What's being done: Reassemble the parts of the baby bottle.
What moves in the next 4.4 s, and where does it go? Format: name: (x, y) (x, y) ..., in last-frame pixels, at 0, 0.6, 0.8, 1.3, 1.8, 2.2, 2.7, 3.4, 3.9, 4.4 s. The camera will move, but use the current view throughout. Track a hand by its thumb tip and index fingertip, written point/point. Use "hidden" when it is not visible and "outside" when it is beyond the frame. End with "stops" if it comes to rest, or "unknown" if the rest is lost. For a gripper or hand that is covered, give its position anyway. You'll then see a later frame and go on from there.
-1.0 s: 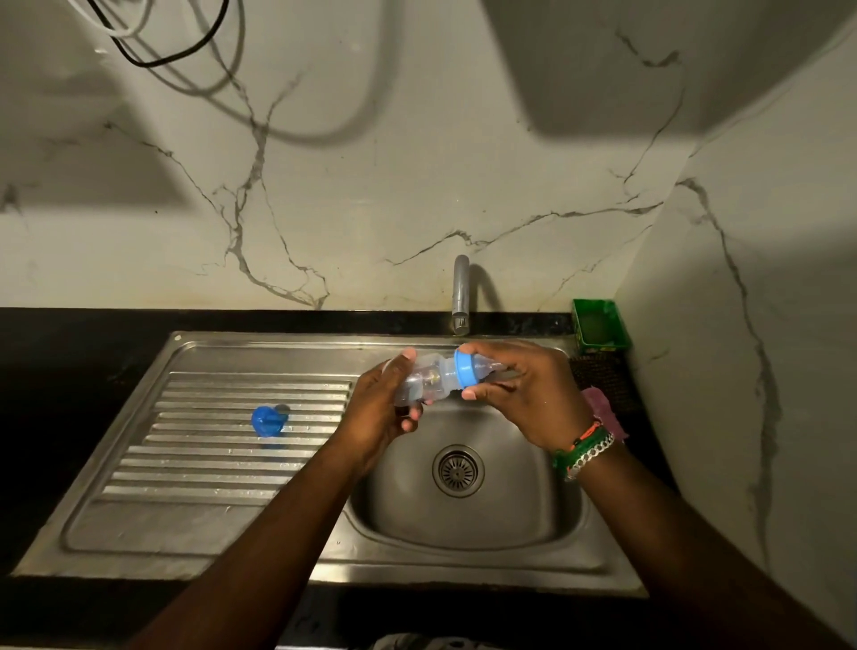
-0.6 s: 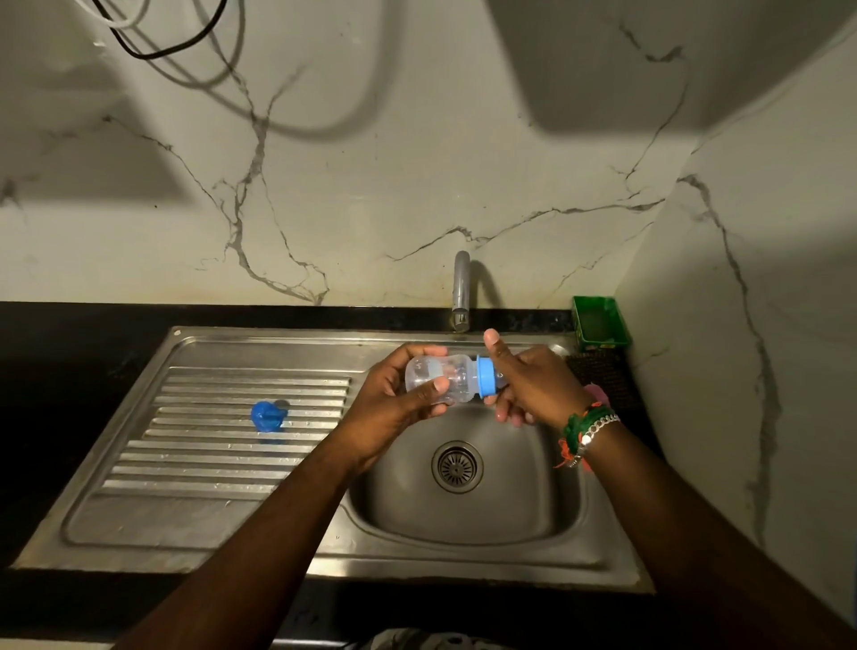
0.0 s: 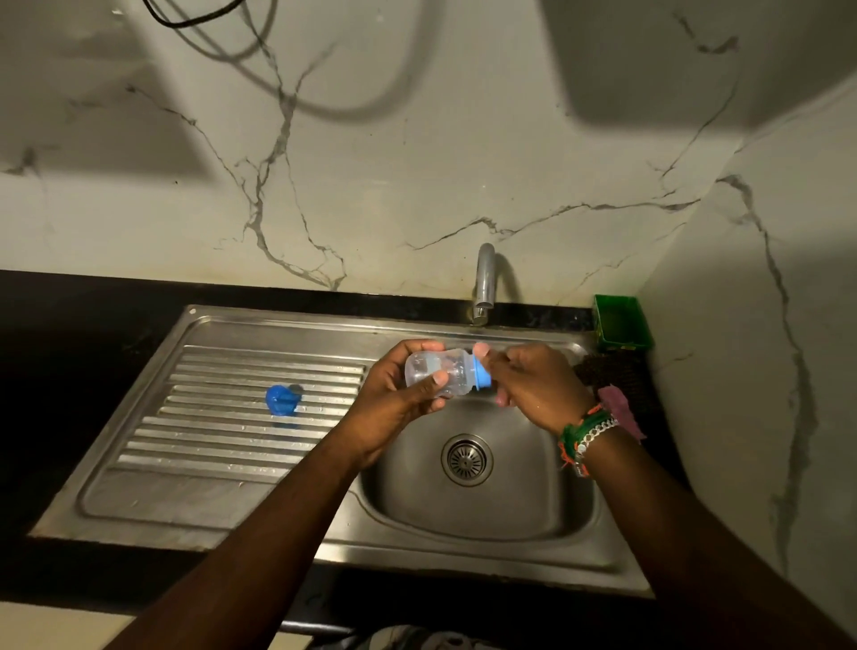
clear baby bottle with blue nipple ring: (447, 373) (300, 385) (207, 379) (245, 380) (388, 353) (424, 354) (440, 364) (449, 351) (324, 386) (97, 400)
blue bottle cap: (281, 399) (281, 399) (281, 399) (332, 374) (470, 341) (474, 348) (492, 361) (496, 325) (335, 349) (102, 377)
left hand: (441, 378)/(439, 353) (291, 396)/(287, 370) (196, 383)/(194, 375) (231, 378)/(234, 372) (378, 342)/(383, 339) (421, 344)/(425, 341) (444, 355)/(444, 350) (457, 371)/(451, 344) (328, 406)/(319, 376) (74, 453)/(34, 433)
right hand: (479, 340)/(486, 385) (319, 351)/(333, 401) (285, 358)/(287, 373) (326, 393)/(321, 372) (454, 353)/(468, 329) (463, 369)/(471, 332) (471, 385)/(484, 345) (482, 345)/(494, 301) (335, 384)/(331, 354) (96, 408)/(103, 379)

